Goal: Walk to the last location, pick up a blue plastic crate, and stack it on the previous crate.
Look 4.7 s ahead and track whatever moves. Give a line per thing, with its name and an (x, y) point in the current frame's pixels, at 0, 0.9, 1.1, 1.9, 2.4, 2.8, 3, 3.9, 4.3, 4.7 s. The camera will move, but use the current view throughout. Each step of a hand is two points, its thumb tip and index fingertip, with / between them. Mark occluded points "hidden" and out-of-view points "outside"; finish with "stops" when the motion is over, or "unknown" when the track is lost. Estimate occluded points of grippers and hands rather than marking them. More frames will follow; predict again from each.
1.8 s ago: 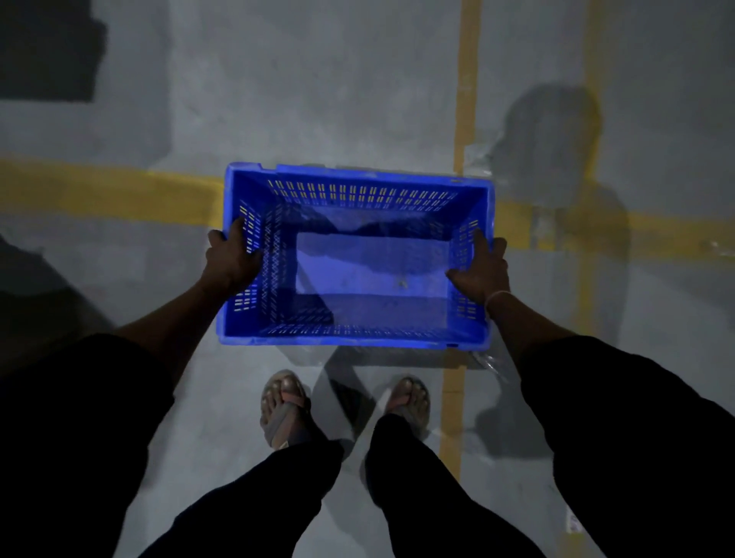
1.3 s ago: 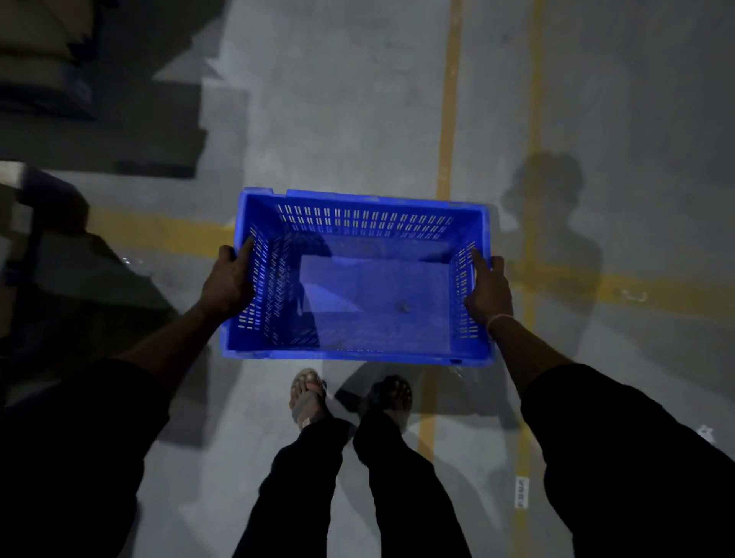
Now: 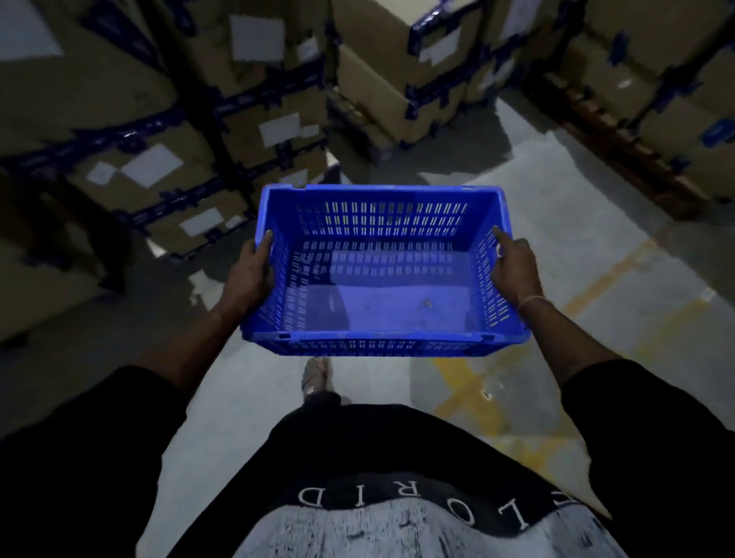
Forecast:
blue plastic crate: (384, 270) (149, 426) (62, 508) outside outside outside outside hidden hidden hidden
left hand: (271, 268)/(268, 230) outside outside outside outside outside unknown
right hand: (501, 261)/(499, 230) (246, 317)/(224, 290) (159, 368)/(126, 344) outside outside outside outside unknown

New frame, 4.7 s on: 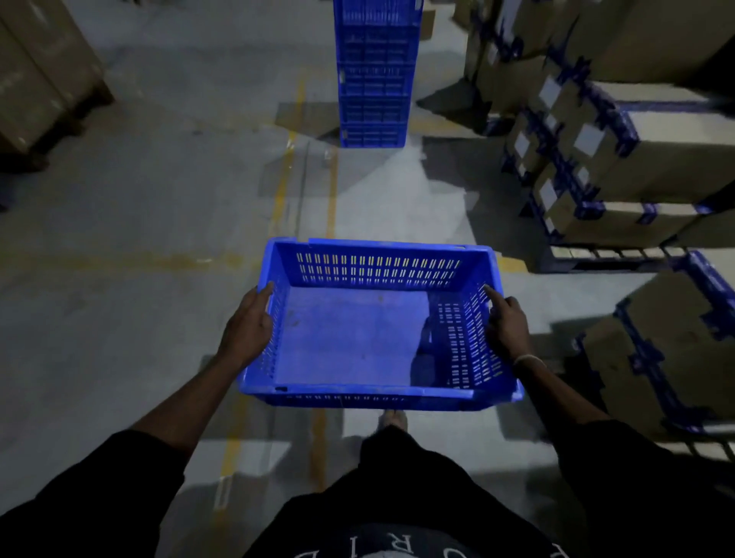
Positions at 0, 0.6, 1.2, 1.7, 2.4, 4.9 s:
blue plastic crate: (380, 324) (390, 173) (377, 85) (387, 18) outside outside
left hand: (264, 315)/(269, 284) (304, 164)/(306, 145) (312, 68)/(313, 60) (327, 2)/outside outside outside
right hand: (489, 322)/(488, 291) (466, 161)/(470, 141) (442, 78)/(442, 65) (443, 2)/outside outside outside

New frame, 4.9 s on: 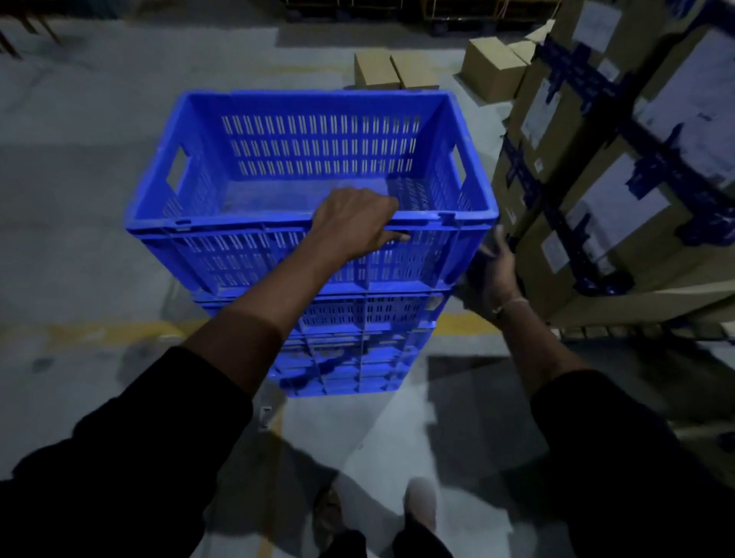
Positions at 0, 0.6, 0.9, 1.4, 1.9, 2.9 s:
left hand: (405, 237)/(375, 217) (403, 241)/(372, 222) (389, 236)/(374, 213) (305, 238)/(275, 215) (5, 184)/(33, 186) (202, 199)/(173, 167)
right hand: (487, 227)/(462, 237) (506, 148)/(498, 152) (393, 185)/(412, 200) (312, 195)/(347, 217) (282, 198)/(318, 203) (422, 196)/(450, 167)

